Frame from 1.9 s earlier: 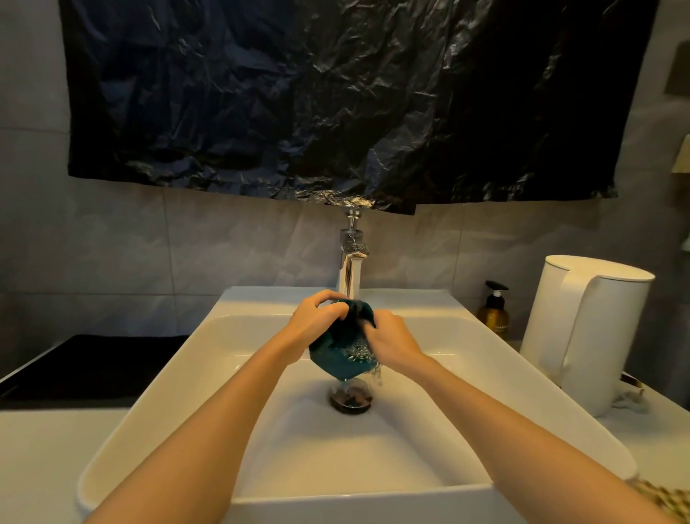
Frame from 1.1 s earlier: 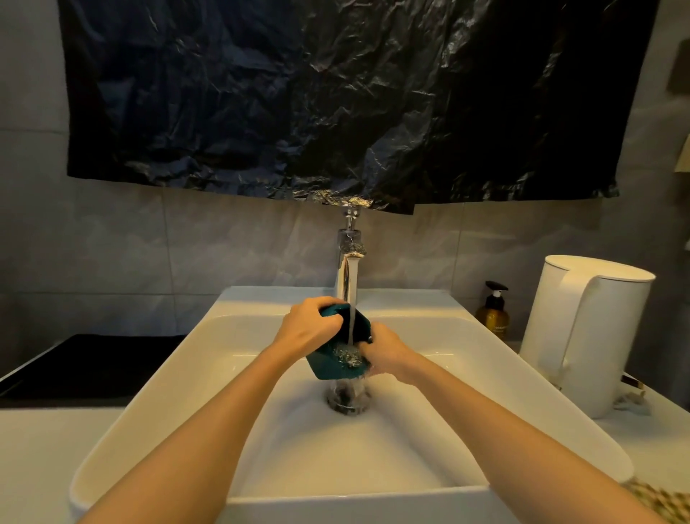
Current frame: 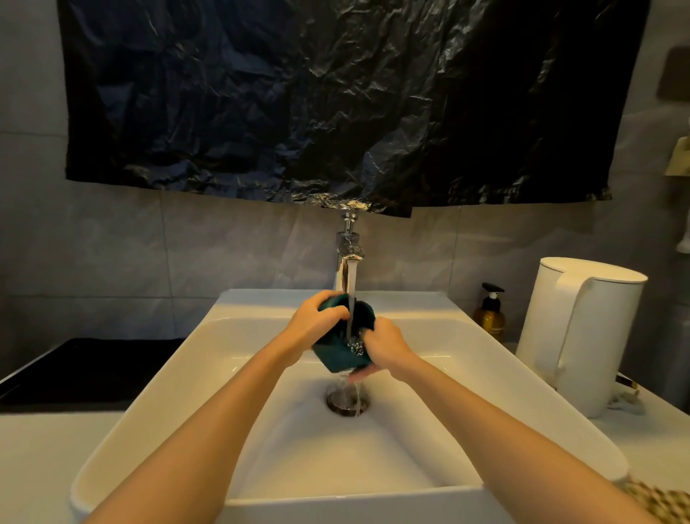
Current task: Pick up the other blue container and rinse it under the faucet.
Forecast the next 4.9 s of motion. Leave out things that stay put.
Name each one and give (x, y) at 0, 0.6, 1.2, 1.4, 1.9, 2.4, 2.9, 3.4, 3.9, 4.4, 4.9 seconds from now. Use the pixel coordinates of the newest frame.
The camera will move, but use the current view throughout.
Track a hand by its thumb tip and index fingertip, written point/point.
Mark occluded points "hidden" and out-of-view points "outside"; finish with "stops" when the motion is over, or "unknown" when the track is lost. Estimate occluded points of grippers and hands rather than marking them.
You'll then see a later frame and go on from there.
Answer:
teal faceted ceramic container: (343, 335) (342, 340) (344, 351) (349, 352) (355, 349) (367, 334) (373, 333) (346, 325) (371, 319) (361, 309) (366, 327)
left hand: (347, 309)/(351, 293) (337, 315)/(347, 298) (339, 322)/(349, 313) (335, 324)/(351, 313) (340, 316)/(341, 318) (357, 338)/(360, 326) (351, 334)/(357, 322) (343, 309)/(328, 318) (352, 317)/(336, 319) (352, 289)/(361, 294) (367, 289)/(373, 305)
right hand: (356, 326)/(351, 331) (360, 337)/(355, 338) (361, 328)/(353, 328) (369, 331)/(361, 329) (363, 328)/(360, 320) (380, 310)/(376, 300) (391, 310)/(386, 304) (359, 338)/(359, 318) (386, 324)/(394, 308) (360, 326)/(373, 304) (365, 286)/(346, 319)

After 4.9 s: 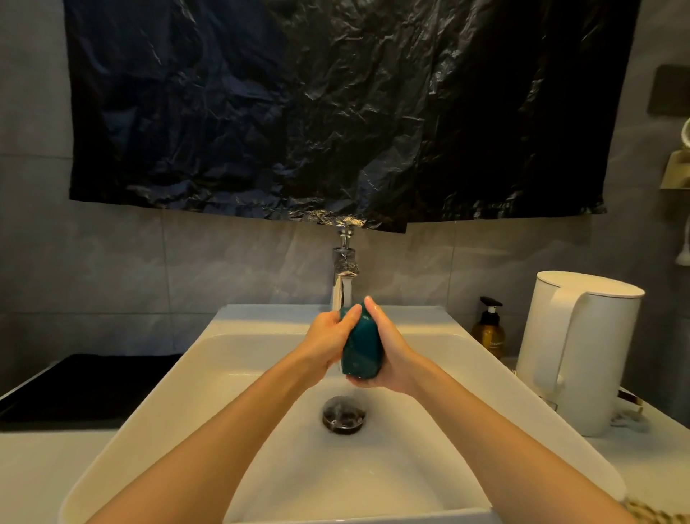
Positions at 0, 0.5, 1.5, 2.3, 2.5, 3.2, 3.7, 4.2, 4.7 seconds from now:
left hand: (361, 306)/(368, 321) (357, 311)/(364, 323) (352, 305)/(361, 321) (340, 297)/(353, 312) (365, 313)/(369, 321) (351, 296)/(366, 307) (339, 294)/(355, 309) (335, 296)/(355, 309) (357, 304)/(366, 315)
right hand: (360, 303)/(341, 335) (358, 313)/(341, 342) (350, 313)/(335, 335) (353, 311)/(346, 316) (362, 316)/(344, 336) (354, 303)/(357, 286) (356, 307)/(354, 303) (348, 306)/(354, 293) (362, 296)/(341, 328)

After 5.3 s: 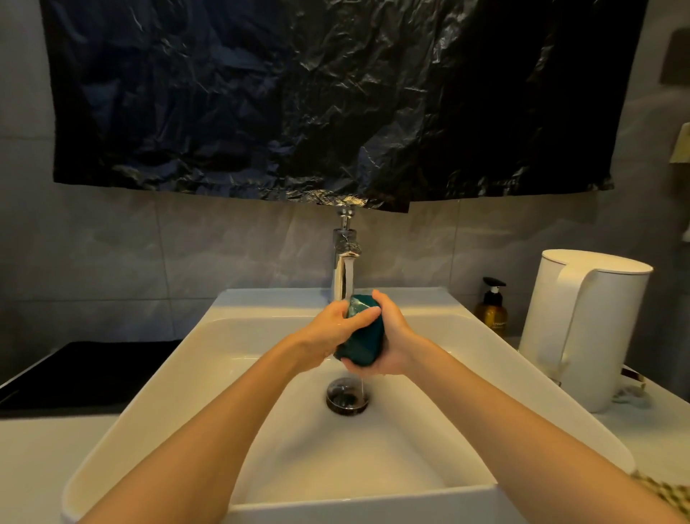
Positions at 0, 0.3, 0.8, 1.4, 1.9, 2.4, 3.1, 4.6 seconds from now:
teal faceted ceramic container: (362, 332) (356, 334) (344, 334) (354, 325) (345, 330) (343, 326) (333, 337) (339, 323)
left hand: (379, 305)/(378, 311) (355, 289)/(365, 303) (336, 292)/(347, 306) (339, 278)/(353, 293) (332, 289)/(345, 304) (330, 287)/(343, 303) (331, 293)/(337, 308) (340, 288)/(344, 307)
right hand: (364, 294)/(346, 325) (355, 294)/(338, 325) (339, 294)/(344, 287) (362, 278)/(353, 290) (337, 297)/(346, 293) (338, 290)/(348, 288) (318, 300)/(332, 309) (353, 286)/(334, 308)

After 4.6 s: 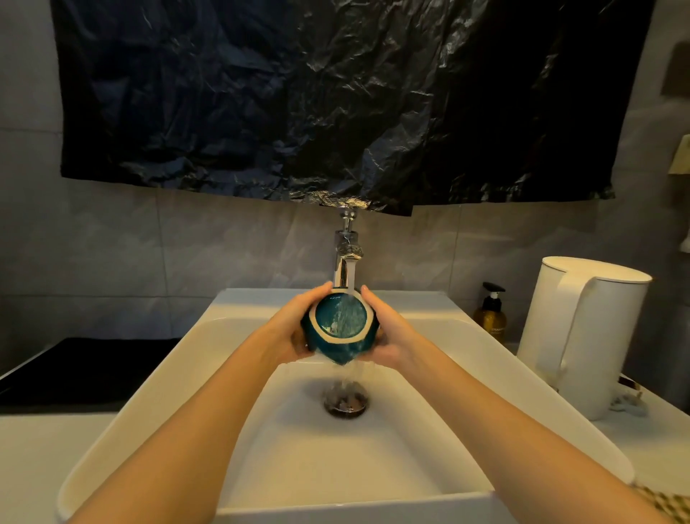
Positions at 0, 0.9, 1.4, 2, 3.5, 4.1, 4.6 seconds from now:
teal faceted ceramic container: (340, 325) (331, 315) (334, 325) (342, 322) (355, 315) (337, 325) (324, 327)
left hand: (341, 290)/(344, 309) (327, 285)/(336, 302) (334, 296)/(340, 314) (331, 294)/(343, 309) (339, 276)/(354, 290) (342, 279)/(341, 304) (333, 279)/(327, 305)
right hand: (355, 288)/(335, 310) (354, 290)/(333, 294) (349, 294)/(335, 300) (336, 318)/(352, 291) (347, 302)/(360, 287) (352, 306)/(351, 287) (332, 320)/(323, 293)

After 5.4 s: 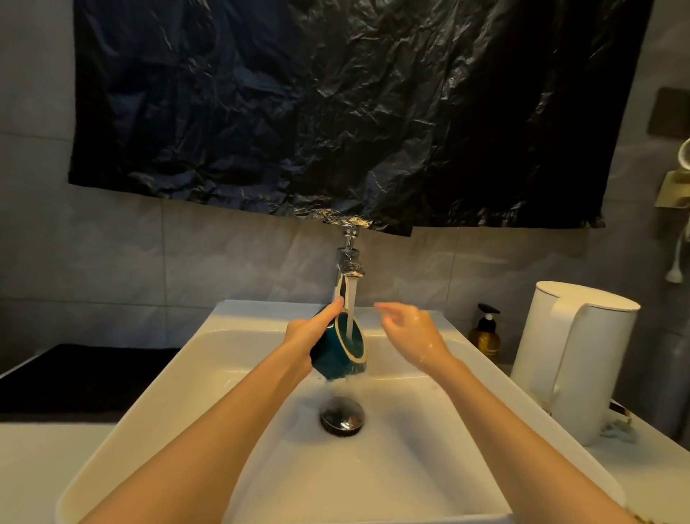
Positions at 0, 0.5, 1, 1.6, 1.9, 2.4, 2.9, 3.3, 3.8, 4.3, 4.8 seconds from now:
teal faceted ceramic container: (339, 341) (344, 341) (353, 343) (384, 341) (384, 349) (364, 330) (224, 342) outside outside outside outside
left hand: (345, 299)/(335, 325) (356, 302)/(341, 321) (365, 303)/(356, 321) (371, 309)/(371, 330) (370, 329)/(367, 342) (350, 341)/(351, 308) (185, 381)/(199, 316) outside outside outside outside
right hand: (383, 315)/(371, 307) (361, 246)/(344, 217) (387, 280)/(376, 276) (384, 311)/(379, 324) (380, 317)/(381, 329) (360, 336)/(366, 309) (213, 402)/(226, 348) outside outside outside outside

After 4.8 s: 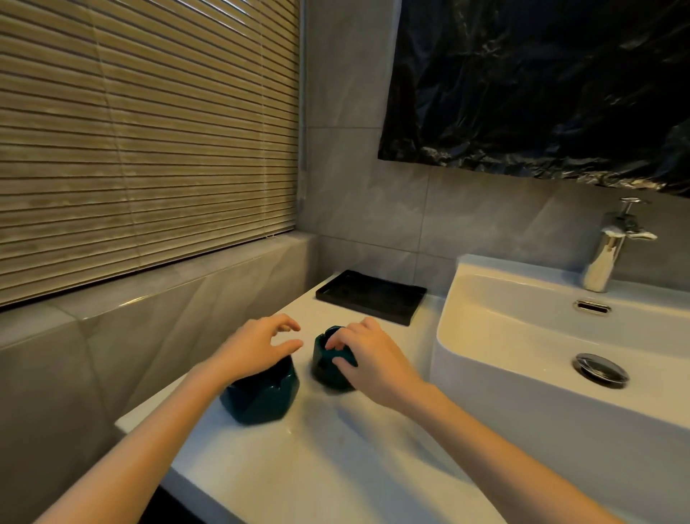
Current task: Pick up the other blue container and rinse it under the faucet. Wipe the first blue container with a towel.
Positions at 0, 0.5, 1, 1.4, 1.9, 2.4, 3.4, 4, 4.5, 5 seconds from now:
teal faceted ceramic container: (261, 391) (252, 390) (313, 308) (528, 265) outside outside outside outside outside (680, 290)
yellow checkered towel: outside outside outside outside outside outside outside outside (611, 363) (621, 384)
left hand: (303, 343)/(301, 326) (233, 374)/(226, 390) (288, 301)/(291, 289) (477, 268)/(462, 231) (659, 306)/(662, 219) (681, 310)/outside outside/(686, 290) (678, 293)/(647, 267) (640, 287)/(623, 249) (629, 304)/(629, 272)
right hand: (333, 353)/(326, 340) (283, 366)/(291, 383) (335, 296)/(347, 300) (526, 261)/(528, 260) outside outside outside outside (679, 291)/(653, 275) (659, 301)/(642, 293)

